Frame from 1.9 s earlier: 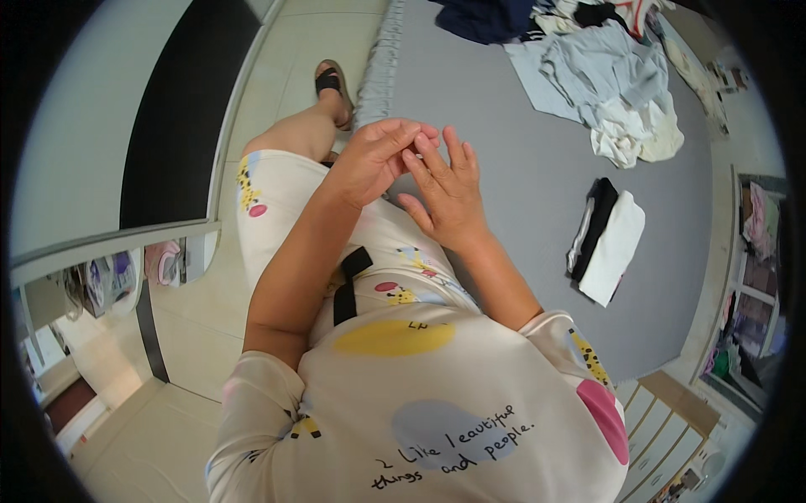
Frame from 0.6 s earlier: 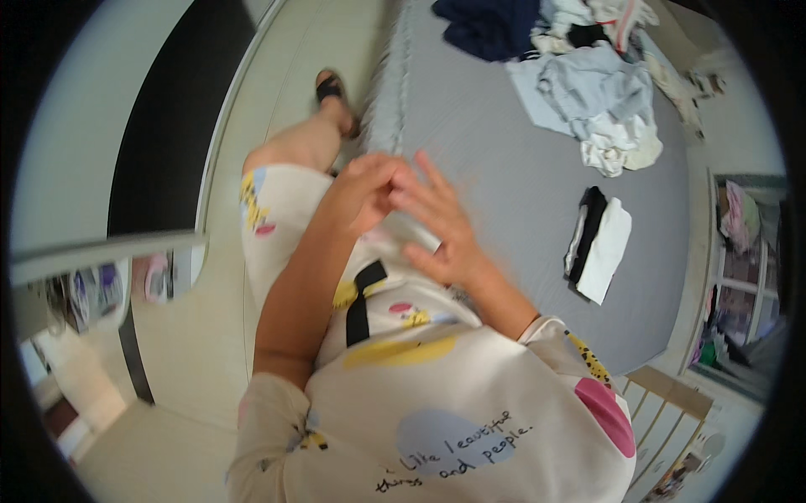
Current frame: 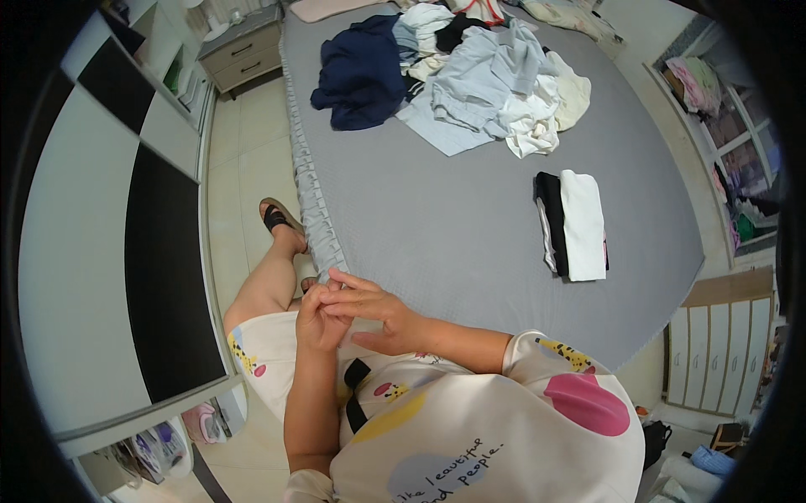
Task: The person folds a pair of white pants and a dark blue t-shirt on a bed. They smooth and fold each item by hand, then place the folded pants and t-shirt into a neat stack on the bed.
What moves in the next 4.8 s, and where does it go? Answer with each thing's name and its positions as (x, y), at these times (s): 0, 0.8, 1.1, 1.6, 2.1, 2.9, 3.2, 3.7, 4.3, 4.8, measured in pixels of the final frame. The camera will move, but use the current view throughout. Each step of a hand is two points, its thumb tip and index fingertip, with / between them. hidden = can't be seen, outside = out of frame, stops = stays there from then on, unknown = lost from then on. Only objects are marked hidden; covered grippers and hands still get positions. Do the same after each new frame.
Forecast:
pale blue-white pants: (476, 86) (476, 86) (476, 86) (473, 102) (430, 208) (432, 136) (389, 236) (393, 264) (392, 269) (365, 289)
left hand: (316, 288)/(321, 297) (430, 288)/(414, 237) (434, 291)/(414, 238) (437, 291)/(417, 234) (352, 251)/(352, 244) (76, 247)/(84, 230) (81, 401)/(80, 383) (165, 443)/(168, 425) (216, 431)/(218, 420) (276, 408)/(249, 394)
right hand: (356, 337)/(329, 313) (427, 198)/(428, 196) (470, 139)/(468, 113) (458, 170)/(460, 173) (434, 226)/(437, 229) (610, 91)/(607, 83) (551, 247)/(550, 250) (509, 224)/(509, 205) (512, 205)/(512, 201) (492, 314)/(486, 296)

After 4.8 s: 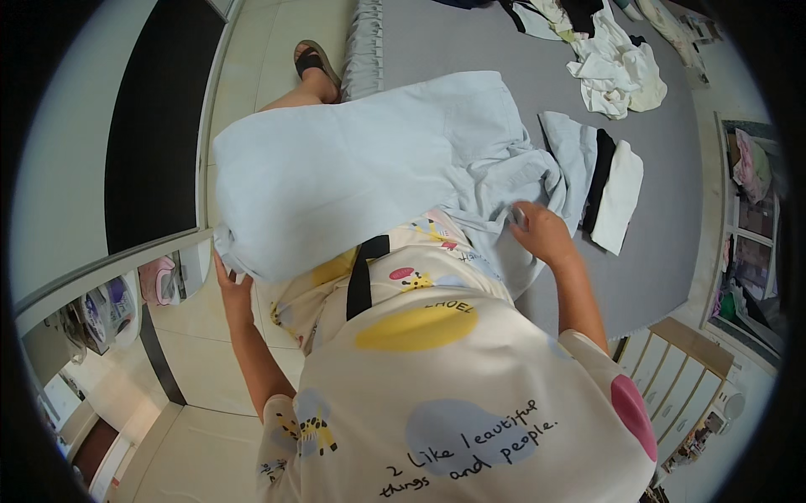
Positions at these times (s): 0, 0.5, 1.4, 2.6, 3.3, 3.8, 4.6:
pale blue-white pants: (409, 151) (441, 144) (598, 86) (506, 3) outside outside (473, 10)
left hand: (246, 267)/(219, 245) (234, 250)/(223, 252) (162, 247)/(170, 208) (419, 172)/(423, 162) (403, 159)/(410, 149) (405, 158)/(413, 148) (411, 149)/(416, 143)
right hand: (515, 236)/(516, 215) (465, 242)/(468, 210) (637, 8)/(634, 10) (545, 95)/(551, 91) (528, 91)/(533, 86) (541, 98)/(544, 95) (534, 105)/(540, 95)

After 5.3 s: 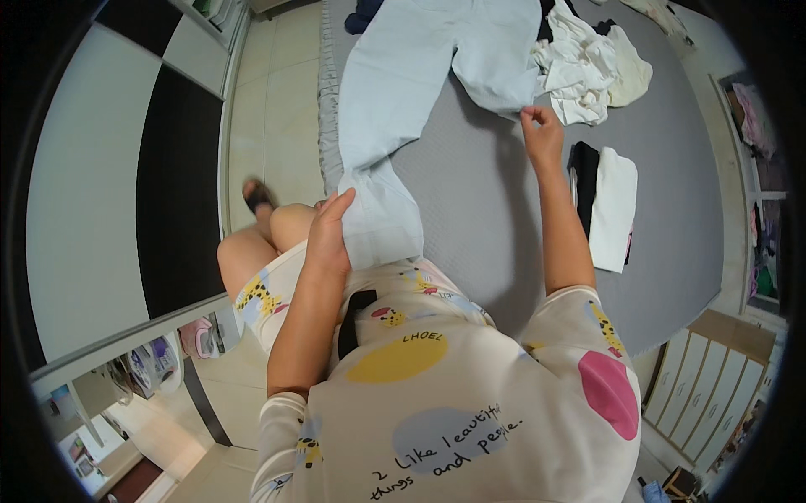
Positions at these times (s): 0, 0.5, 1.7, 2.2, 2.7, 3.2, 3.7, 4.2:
pale blue-white pants: (409, 63) (409, 48) (382, 68) (421, 149) (403, 174) (398, 182) (401, 175) (418, 160)
left hand: (350, 192)/(361, 185) (274, 215)/(297, 198) (280, 258)/(279, 247) (341, 272)/(337, 267) (338, 262)/(342, 255) (332, 266)/(346, 254) (304, 260)/(324, 242) (342, 283)/(355, 270)
right hand: (525, 115)/(528, 112) (498, 89)/(498, 78) (447, 231)/(454, 202) (351, 298)/(338, 272) (365, 276)/(361, 242) (370, 267)/(366, 253) (369, 271)/(368, 258) (356, 281)/(361, 264)

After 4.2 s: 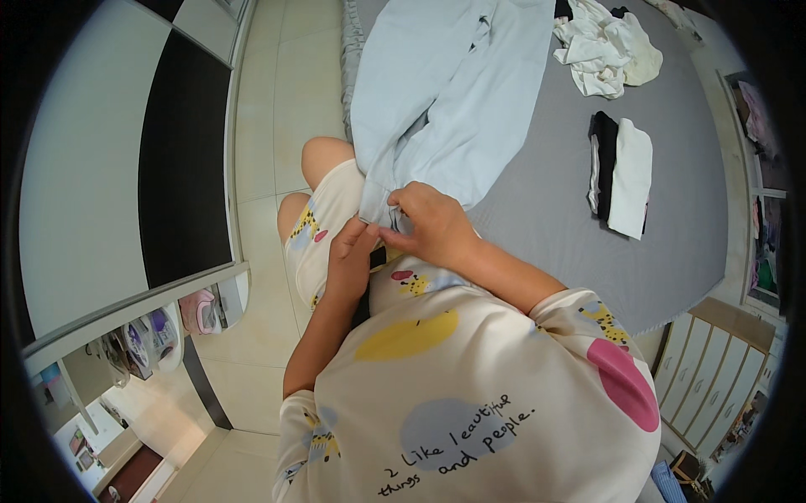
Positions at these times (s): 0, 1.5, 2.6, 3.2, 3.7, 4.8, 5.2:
pale blue-white pants: (460, 101) (462, 101) (434, 38) (453, 23) (452, 19) (468, 78) (430, 41)
left hand: (373, 228)/(387, 215) (394, 253)/(411, 215) (281, 193)/(272, 183) (274, 201)/(270, 192) (274, 206)/(273, 196) (373, 244)/(351, 222) (361, 234)/(354, 221)
right hand: (390, 225)/(398, 204) (416, 251)/(422, 243) (656, 201)/(668, 214) (615, 191)/(633, 207) (571, 183)/(584, 180) (377, 252)/(372, 243) (441, 67)/(435, 59)

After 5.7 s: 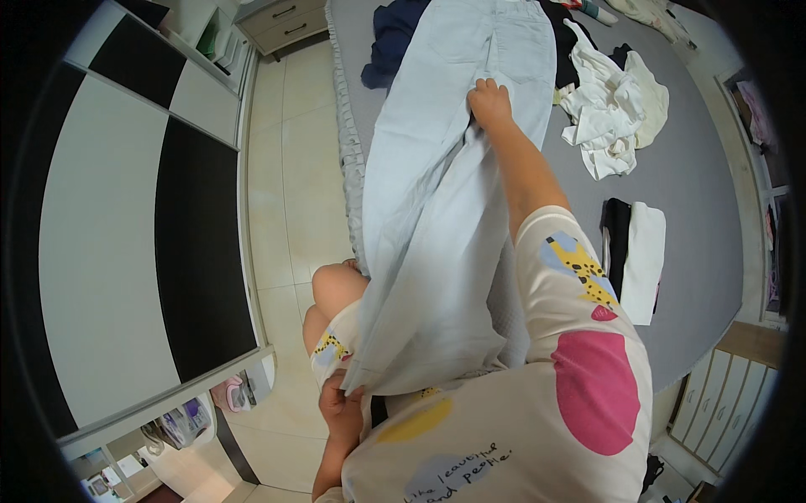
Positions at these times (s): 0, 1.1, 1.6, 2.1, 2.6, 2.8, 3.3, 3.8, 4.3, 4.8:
pale blue-white pants: (441, 195) (365, 340) (322, 365) (258, 416) (315, 399) (305, 344) (317, 343) (339, 335) (336, 367) (404, 354)
left hand: (361, 386)/(350, 376) (123, 423)/(116, 413) (110, 427)/(106, 419) (113, 426)/(109, 423) (121, 392)/(125, 368) (120, 364)/(126, 338) (140, 375)/(127, 352) (178, 404)/(169, 397) (170, 413)/(163, 411) (134, 351)/(111, 329)
right hand: (478, 100)/(477, 99) (627, 77)/(615, 78) (579, 191)/(568, 188) (518, 232)/(526, 230) (604, 168)/(608, 173) (608, 138)/(612, 144) (638, 165)/(637, 171) (644, 153)/(643, 159) (653, 190)/(652, 195) (599, 164)/(610, 162)

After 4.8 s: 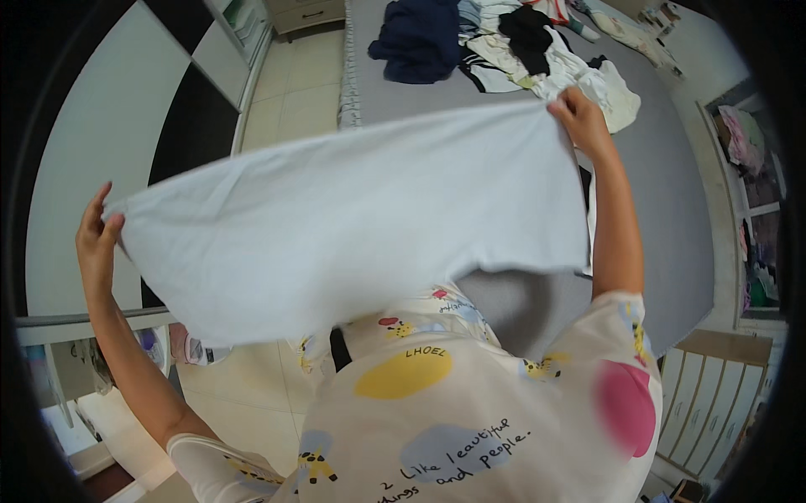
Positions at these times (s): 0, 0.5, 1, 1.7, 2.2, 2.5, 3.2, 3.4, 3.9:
pale blue-white pants: (378, 214) (401, 34) (422, 204) (416, 215) (441, 207) (416, 211) (420, 219) (421, 212) (438, 192)
left hand: (117, 211)/(104, 187) (97, 175)/(95, 162) (226, 334)/(221, 325) (248, 386)/(250, 380) (431, 202)/(437, 184) (471, 220)/(468, 182) (472, 228)/(472, 189) (475, 234)/(482, 199) (485, 259)/(501, 229)
right hand: (551, 105)/(562, 107) (624, 90)/(624, 97) (516, 225)/(522, 221) (502, 236)/(502, 230) (517, 138)/(519, 116) (497, 149)/(496, 136) (560, 177)/(559, 166) (550, 158)/(560, 154) (539, 151)/(555, 137)

